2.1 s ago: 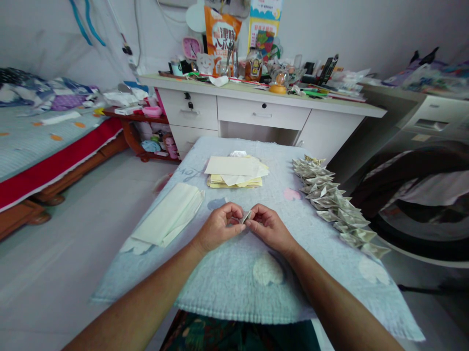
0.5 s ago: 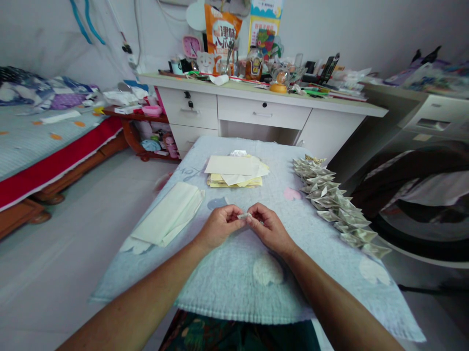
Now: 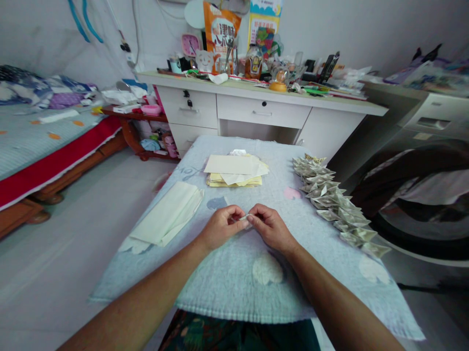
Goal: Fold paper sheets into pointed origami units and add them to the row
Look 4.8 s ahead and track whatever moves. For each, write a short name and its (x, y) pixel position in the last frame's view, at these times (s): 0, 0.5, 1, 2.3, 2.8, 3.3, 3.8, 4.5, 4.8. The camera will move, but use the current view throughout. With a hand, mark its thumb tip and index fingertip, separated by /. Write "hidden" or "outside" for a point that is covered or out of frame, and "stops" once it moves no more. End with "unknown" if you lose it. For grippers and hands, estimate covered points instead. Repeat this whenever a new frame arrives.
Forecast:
right hand: (247, 217)/(249, 223) (249, 221)/(251, 217) (252, 227)/(249, 222) (249, 228)/(243, 226) (248, 228)/(246, 226) (247, 222)/(246, 225) (249, 221)/(249, 224) stops

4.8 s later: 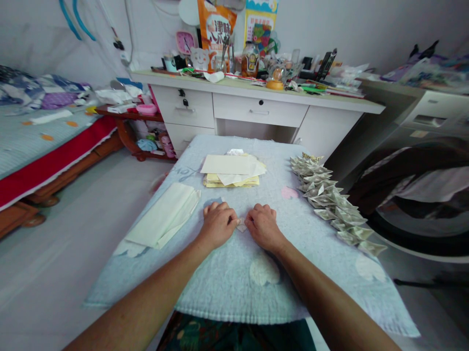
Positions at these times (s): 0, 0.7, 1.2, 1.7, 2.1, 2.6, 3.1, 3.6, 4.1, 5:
small cream folded paper origami unit: (241, 225) (242, 225) (242, 223) (242, 220) (241, 218) (241, 220) (240, 223) (240, 224) (244, 221) (243, 214)
left hand: (238, 221)/(235, 224) (238, 222)/(239, 220) (239, 223)/(240, 219) (243, 222)/(245, 222) (238, 217)/(241, 219) (240, 217)/(241, 222) (240, 218)/(239, 222) (242, 219)/(242, 219) (241, 220)/(238, 221) (241, 217)/(238, 216)
right hand: (246, 220)/(248, 224) (246, 222)/(246, 219) (242, 225)/(244, 222) (242, 222)/(245, 221) (241, 224)/(245, 227) (243, 218)/(248, 230) (239, 226)/(245, 232) (241, 223)/(248, 234) (238, 224)/(245, 228) (238, 221)/(244, 220)

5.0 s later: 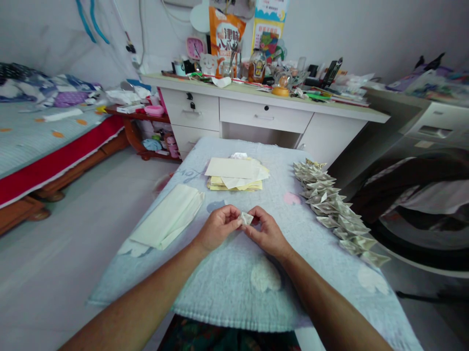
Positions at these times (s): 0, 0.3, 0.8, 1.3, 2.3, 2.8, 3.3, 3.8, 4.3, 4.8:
small cream folded paper origami unit: (246, 218) (246, 221) (246, 231) (242, 236) (242, 237) (241, 236) (244, 236) (243, 234) stops
left hand: (244, 222)/(241, 220) (243, 224)/(242, 220) (239, 230)/(242, 233) (239, 236)/(239, 238) (242, 238)/(239, 242) (239, 237)/(238, 241) (240, 236)/(239, 240) (240, 235)/(238, 236) (240, 234)/(244, 222) (240, 235)/(243, 225)
right hand: (241, 225)/(247, 224) (245, 223)/(248, 226) (249, 230)/(245, 232) (246, 235)/(246, 239) (243, 240)/(242, 240) (243, 237)/(241, 241) (249, 235)/(248, 238) (248, 235)/(247, 239) (249, 234)/(248, 236) (246, 235)/(249, 232)

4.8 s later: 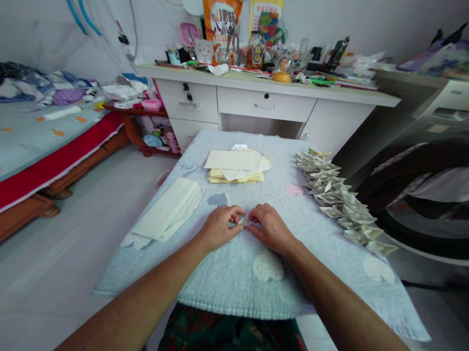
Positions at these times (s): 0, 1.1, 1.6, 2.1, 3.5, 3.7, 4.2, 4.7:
small cream folded paper origami unit: (246, 223) (244, 214) (245, 216) (246, 219) (245, 215) (245, 215) (245, 217) (246, 219)
left hand: (241, 227)/(244, 217) (241, 221)/(243, 211) (241, 222)/(247, 216) (244, 219)/(245, 221) (243, 221)/(241, 222) (244, 221)/(241, 223) (241, 218)/(238, 225) (243, 220)/(241, 223)
right hand: (248, 227)/(251, 223) (250, 222)/(249, 214) (248, 220)/(249, 219) (247, 219)/(248, 222) (250, 218)/(249, 220) (249, 219)/(250, 221) (246, 221)/(247, 223) (247, 223)/(248, 225)

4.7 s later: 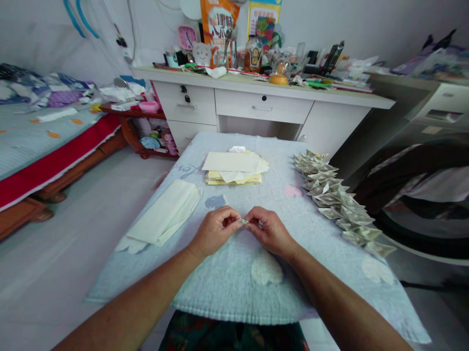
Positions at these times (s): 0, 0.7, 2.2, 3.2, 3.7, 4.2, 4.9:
small cream folded paper origami unit: (244, 221) (244, 221) (240, 210) (244, 216) (247, 217) (243, 215) (243, 215)
left hand: (241, 223)/(240, 225) (240, 223)/(241, 222) (229, 203)/(226, 206) (242, 220)/(240, 212) (241, 219)/(239, 220) stops
right hand: (246, 225)/(246, 227) (245, 223)/(245, 227) (253, 212)/(254, 215) (246, 219)/(246, 223) (244, 223)/(249, 221) (244, 225)/(248, 224) (243, 222)/(249, 219)

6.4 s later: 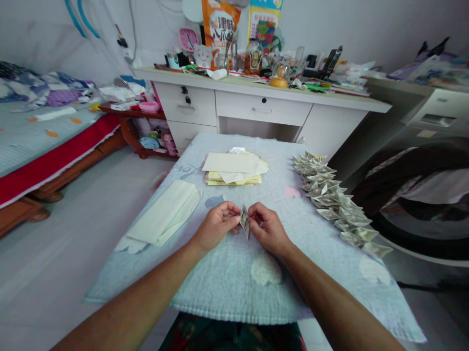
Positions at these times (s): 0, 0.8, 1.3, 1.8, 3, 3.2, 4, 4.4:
small cream folded paper origami unit: (245, 220) (243, 220) (243, 223) (242, 217) (343, 200) (352, 197) hidden hidden
left hand: (243, 218)/(240, 214) (242, 222)/(240, 210) (239, 220)/(240, 208) (238, 220)/(240, 208) (241, 221)/(243, 212) (242, 222)/(244, 214) (243, 221)/(243, 217) (232, 212)/(234, 210)
right hand: (250, 221)/(251, 221) (248, 224)/(249, 223) (238, 253)/(238, 206) (243, 236)/(249, 222) (332, 195)/(330, 195) (346, 191)/(344, 191) (316, 189)/(316, 187) (243, 188)/(244, 183)

